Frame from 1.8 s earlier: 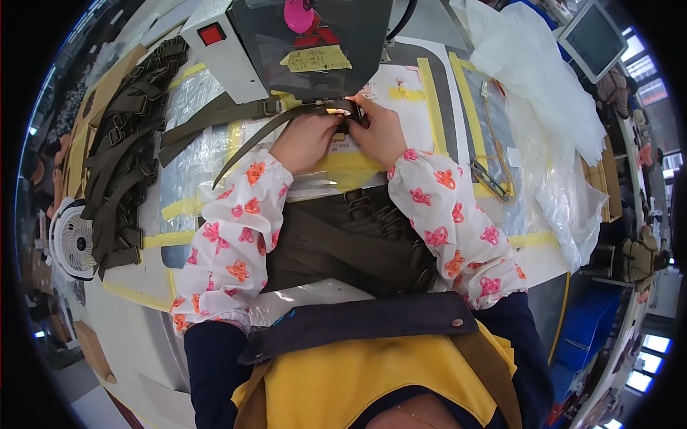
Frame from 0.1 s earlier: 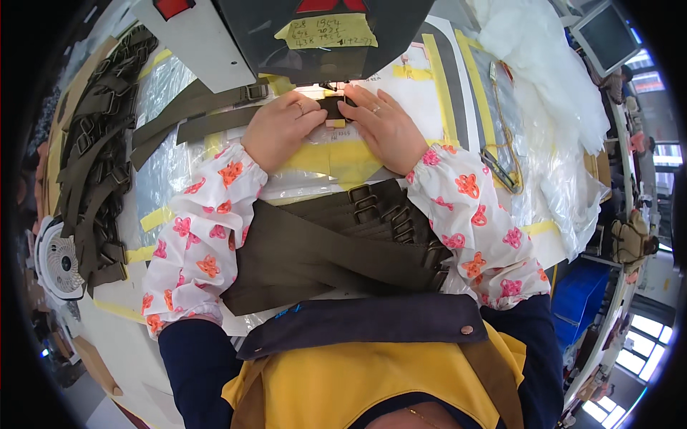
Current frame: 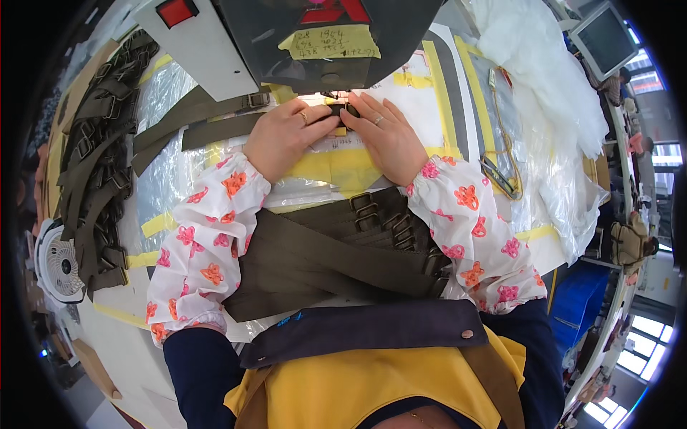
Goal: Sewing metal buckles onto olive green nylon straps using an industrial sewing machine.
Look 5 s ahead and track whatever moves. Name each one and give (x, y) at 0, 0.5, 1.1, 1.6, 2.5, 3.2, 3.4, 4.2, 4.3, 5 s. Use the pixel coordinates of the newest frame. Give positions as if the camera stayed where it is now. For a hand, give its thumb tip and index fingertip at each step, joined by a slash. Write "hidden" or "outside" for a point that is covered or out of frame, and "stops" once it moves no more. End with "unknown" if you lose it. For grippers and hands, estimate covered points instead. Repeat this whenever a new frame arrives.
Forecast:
olive strap with metal buckle: (263, 122) (268, 124) (265, 122) (262, 117) (261, 107) (264, 116) (260, 117) (255, 109) (256, 107) (252, 122)
left hand: (312, 134)/(332, 121) (317, 137)/(332, 123) (316, 140)/(333, 122) (306, 132)/(323, 118) (301, 117)/(320, 105) (318, 132)/(332, 118) (317, 130)/(328, 118) (312, 115)/(323, 107) (312, 114)/(324, 105) (305, 123)/(318, 100)
right hand: (362, 133)/(348, 117) (371, 133)/(363, 123) (367, 135)/(364, 129) (368, 129)/(363, 125) (369, 115)/(364, 116) (365, 132)/(353, 115) (364, 133)/(351, 115) (368, 119)/(357, 106) (368, 118)/(357, 106) (360, 116)/(357, 110)

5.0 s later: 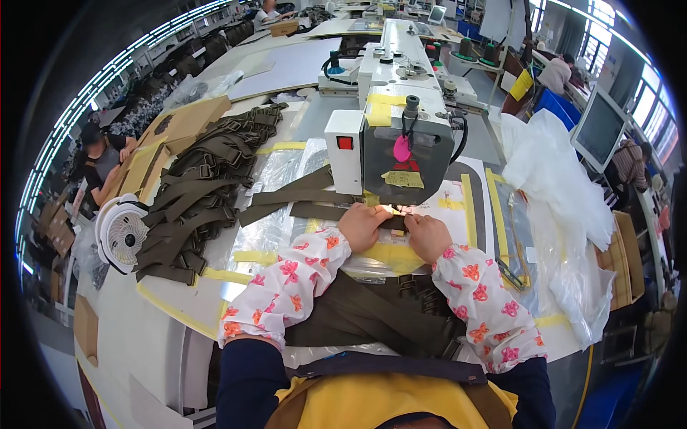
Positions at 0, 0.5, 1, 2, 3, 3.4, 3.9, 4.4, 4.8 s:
olive strap with metal buckle: (343, 214) (303, 197) (299, 196) (304, 190) (300, 196) stops
olive strap with metal buckle: (386, 315) (386, 315) (386, 315) (386, 315) (373, 247) (344, 219) (356, 212) stops
left hand: (376, 226)/(387, 212) (295, 199)/(305, 186) (295, 197)/(300, 184) (279, 195)/(289, 177) (327, 231)/(339, 211) (389, 248)/(390, 264) (387, 227)/(387, 230) (395, 221)/(391, 218) (392, 229)/(400, 222)
right hand: (414, 228)/(412, 223) (529, 394)/(570, 376) outside (587, 340)/(589, 312) (423, 281)/(428, 256) (390, 236)/(393, 221) (395, 237)/(406, 221) (406, 225)/(410, 211) (410, 224)/(409, 207)

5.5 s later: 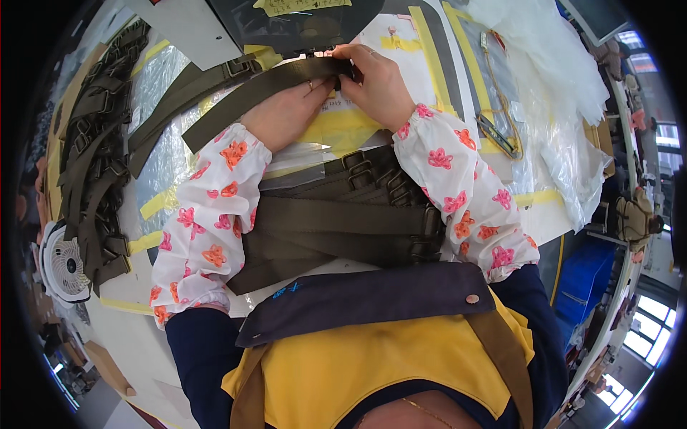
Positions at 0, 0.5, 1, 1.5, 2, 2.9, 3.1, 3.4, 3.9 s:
olive strap with metal buckle: (266, 83) (268, 79) (262, 82) (255, 96) (250, 94) (249, 90) (240, 92) (242, 83) (237, 79)
left hand: (315, 106)/(331, 83) (324, 101)/(329, 84) (317, 104)/(318, 92) (308, 99)/(317, 84) (305, 100)/(323, 85) (303, 99)/(314, 85) (310, 96)/(320, 83) (311, 86)/(323, 77) (314, 82)/(317, 75)
right hand: (343, 75)/(337, 52) (341, 73)/(335, 53) (341, 88)/(329, 69) (337, 93)/(332, 82) (356, 97)/(343, 84) (358, 93)/(351, 88) (363, 89)/(351, 81) (371, 79)/(356, 70) (368, 78)/(352, 67)

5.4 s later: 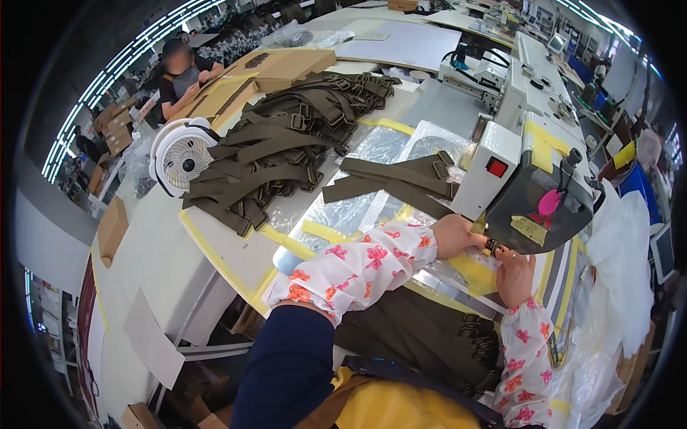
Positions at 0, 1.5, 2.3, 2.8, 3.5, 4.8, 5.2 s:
olive strap with metal buckle: (442, 212) (408, 183) (393, 184) stops
olive strap with metal buckle: (459, 334) (459, 334) (456, 347) (487, 268) (460, 223) (462, 232) (438, 232)
left hand: (468, 245)/(480, 246) (395, 183)/(410, 177) (427, 349)/(440, 335) (442, 239)/(445, 226) (479, 246)/(473, 240) (474, 268)/(482, 260) (474, 277)/(478, 272)
right hand: (505, 266)/(499, 255) (474, 268)/(476, 262) (478, 394)/(490, 361) (495, 310)/(508, 275) (483, 260)/(496, 243) (488, 262)/(497, 241) (493, 273)/(495, 250)

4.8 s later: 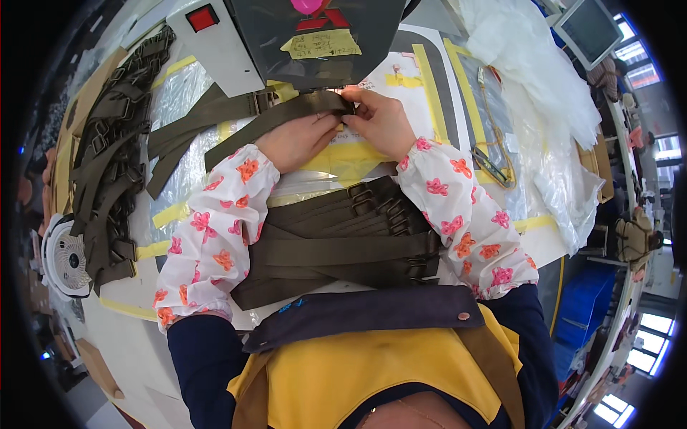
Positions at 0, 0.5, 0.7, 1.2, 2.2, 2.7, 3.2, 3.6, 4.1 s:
olive strap with metal buckle: (279, 114) (271, 127) (270, 118) (267, 122) (272, 127) (268, 123) (266, 119) (265, 111) (262, 107)
left hand: (333, 137)/(338, 123) (340, 146)/(345, 137) (340, 139)/(338, 130) (334, 141)/(334, 134) (320, 131)/(337, 120) (313, 131)/(330, 115) (323, 129)/(330, 117) (321, 120)/(330, 113) (322, 110)/(329, 101)
right hand: (347, 120)/(344, 93) (360, 128)/(345, 104) (368, 127)/(357, 106) (359, 122)/(346, 111) (364, 128)/(356, 116) (362, 126)/(354, 117) (375, 125)/(360, 114) (378, 118)/(362, 107) (376, 111)/(359, 101)

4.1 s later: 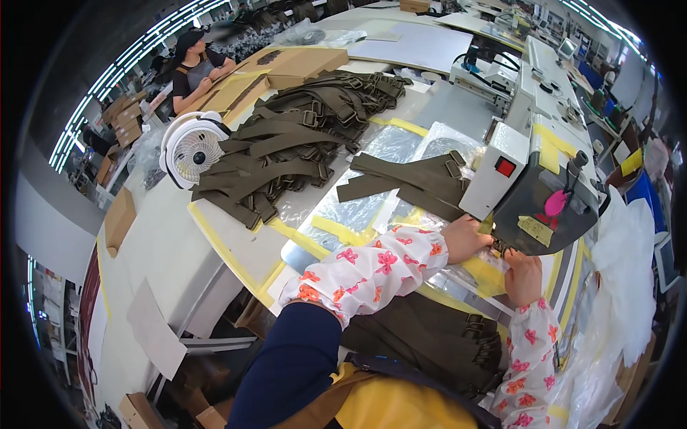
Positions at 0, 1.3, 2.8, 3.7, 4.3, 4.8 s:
olive strap with metal buckle: (451, 214) (445, 223) (446, 221) (401, 183) stops
olive strap with metal buckle: (443, 345) (443, 345) (443, 345) (443, 345) (453, 353) (457, 232)
left hand: (483, 245)/(490, 242) (473, 259)/(482, 259) (468, 240)/(474, 234) (427, 259)/(441, 242) (421, 352)/(432, 327) (469, 286)/(462, 283)
right hand: (512, 269)/(507, 254) (503, 281)/(500, 267) (505, 267)/(506, 257) (488, 369)/(500, 349) (504, 381)/(511, 355) (493, 271)/(504, 251)

